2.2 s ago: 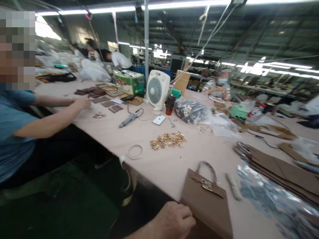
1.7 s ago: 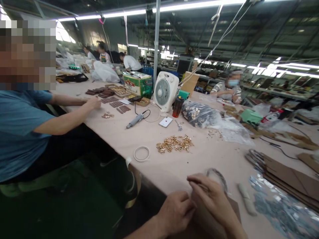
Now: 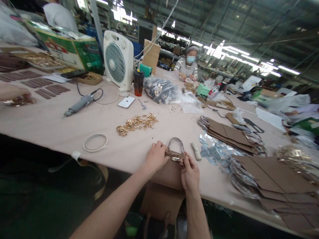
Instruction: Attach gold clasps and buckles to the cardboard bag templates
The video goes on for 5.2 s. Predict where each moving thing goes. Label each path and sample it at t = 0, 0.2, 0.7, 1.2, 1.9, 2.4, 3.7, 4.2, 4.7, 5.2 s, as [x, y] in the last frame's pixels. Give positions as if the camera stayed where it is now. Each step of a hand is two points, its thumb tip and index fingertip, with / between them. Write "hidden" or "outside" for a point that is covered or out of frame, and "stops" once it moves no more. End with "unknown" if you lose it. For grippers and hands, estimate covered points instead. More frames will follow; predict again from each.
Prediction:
gold clasp: [183, 156] [182, 155] [172, 157] [167, 155] [166, 154] [164, 154] hidden [161, 148] hidden hidden
gold clasp: hidden hidden hidden hidden hidden hidden [131, 125] [195, 145] [183, 162] [188, 158]
left hand: [168, 158]/[167, 153] [167, 156]/[165, 155] [163, 150]/[164, 154] stops
right hand: [185, 157]/[184, 153] [185, 157]/[184, 152] [172, 160]/[173, 155] [166, 157]/[169, 154] [165, 157]/[166, 154] [163, 155]/[166, 156] [130, 124]/[131, 127] [197, 149]/[198, 144] [185, 165]/[183, 164] [188, 157]/[187, 157]

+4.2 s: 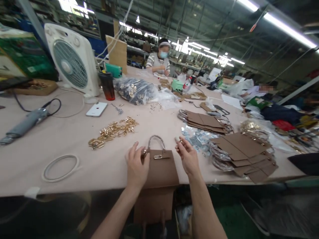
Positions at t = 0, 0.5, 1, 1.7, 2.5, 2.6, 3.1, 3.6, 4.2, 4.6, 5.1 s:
brown bag panel with handles: [157, 185] [156, 187] [158, 187] [158, 188] [158, 188] [158, 188] [157, 189] [158, 189] [157, 193] [157, 191] [154, 181]
gold clasp: [144, 153] hidden hidden hidden hidden hidden hidden hidden hidden [140, 163] [142, 160]
gold clasp: [177, 141] [169, 160] [173, 154] [170, 156] [169, 156] [170, 156] [170, 158] [168, 157] [171, 159] [169, 157] [165, 158]
left hand: [147, 153]/[148, 149] [166, 155]/[162, 157] [164, 162]/[162, 155] [170, 166]/[163, 151] [171, 164]/[164, 153] [170, 164]/[164, 154] [167, 161]/[164, 155] [166, 154]/[164, 155] [159, 164]/[165, 150] [137, 151]/[138, 147] [139, 156]/[140, 157]
right hand: [179, 145]/[179, 139] [171, 163]/[169, 162] [173, 154]/[173, 153] [172, 157]/[172, 156] [170, 157]/[170, 156] [170, 158]/[169, 156] [170, 159]/[169, 158] [170, 160]/[169, 156] [171, 161]/[174, 151] [168, 159]/[170, 149] [163, 146]/[168, 136]

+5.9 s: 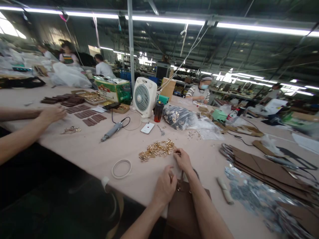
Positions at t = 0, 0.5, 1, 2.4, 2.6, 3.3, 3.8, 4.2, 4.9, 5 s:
brown bag panel with handles: [183, 216] [189, 229] [187, 236] [189, 233] [188, 232] [191, 232] [190, 236] [188, 234] [192, 231] [191, 228]
gold clasp: [178, 187] hidden hidden hidden hidden hidden [183, 190] [184, 189] [186, 187] [187, 184]
gold buckle piece: [175, 152] [187, 178] [189, 187] [186, 187] [186, 187] [191, 191] [197, 197] [194, 199] [206, 195] [205, 193]
left hand: [175, 176]/[175, 169] [183, 181]/[185, 176] [189, 191]/[190, 185] [188, 189]/[190, 186] [187, 189]/[189, 186] [190, 194]/[193, 187] [191, 198]/[192, 181] [184, 188]/[178, 173] [188, 179]/[187, 176] [190, 181]/[195, 187]
right hand: [174, 154]/[174, 153] [191, 182]/[191, 175] [190, 192]/[191, 185] [192, 192]/[189, 191] [192, 192]/[189, 191] [197, 189]/[191, 187] [200, 204]/[199, 195] [195, 205]/[194, 199] [205, 197]/[206, 193] [205, 197]/[205, 193]

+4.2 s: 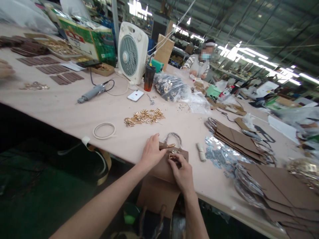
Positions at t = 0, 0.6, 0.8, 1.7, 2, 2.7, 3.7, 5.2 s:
brown bag panel with handles: [162, 179] [166, 177] [165, 175] [167, 176] [167, 176] [166, 177] [163, 177] [244, 235]
gold buckle piece: [172, 156] [183, 153] [182, 152] [181, 151] [179, 151] [179, 150] [180, 153] hidden
left hand: [164, 148]/[161, 137] [169, 141]/[169, 140] [170, 142]/[174, 148] [168, 143]/[174, 145] [168, 144]/[174, 147] stops
right hand: [171, 160]/[171, 156] [182, 155]/[183, 152] [182, 155]/[183, 152] [183, 155]/[181, 148] [182, 156]/[179, 149] [181, 154]/[177, 147] [184, 161]/[190, 151] [229, 233]/[251, 205]

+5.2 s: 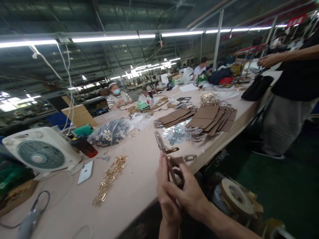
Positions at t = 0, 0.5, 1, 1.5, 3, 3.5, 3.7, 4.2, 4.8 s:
brown bag panel with handles: [173, 174] [187, 177] [167, 198] [158, 199] [158, 184] [159, 191] [158, 190] [158, 193] [157, 191]
small silver backing plate: hidden hidden hidden hidden [175, 136] [148, 161] [145, 172] [146, 174] [146, 175]
right hand: [166, 182]/[169, 158] [197, 153]/[193, 148] [168, 161]/[166, 157] [158, 165]/[160, 163] [171, 135]/[173, 136] [149, 159]/[150, 158] [144, 169]/[146, 170] [146, 171]/[147, 172] [147, 171]/[146, 171]

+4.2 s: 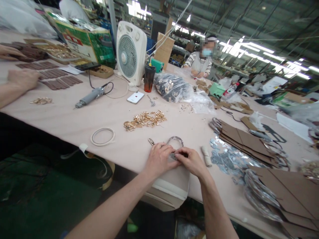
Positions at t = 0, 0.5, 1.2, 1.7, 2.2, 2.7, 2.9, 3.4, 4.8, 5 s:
brown bag panel with handles: [168, 186] [169, 182] [174, 179] [175, 179] [171, 182] [172, 183] [172, 183] stops
small silver backing plate: hidden hidden hidden [237, 161] [219, 156] [190, 162] [190, 162] [191, 163] [185, 161] [186, 161]
left hand: [179, 162]/[176, 153] [177, 161]/[176, 153] [180, 160]/[176, 150] [179, 159]/[177, 150] [179, 163]/[180, 153] [190, 170]/[188, 161] [189, 171]/[187, 162] [190, 168]/[188, 164] [190, 168]/[187, 159] [189, 168]/[188, 159]
right hand: [177, 156]/[175, 156] [176, 155]/[174, 154] [248, 164]/[244, 159] [232, 153]/[236, 151] [223, 156]/[221, 152] [194, 163]/[192, 160] [194, 164]/[191, 160] [195, 163]/[192, 161] [190, 163]/[187, 159] [190, 163]/[187, 159]

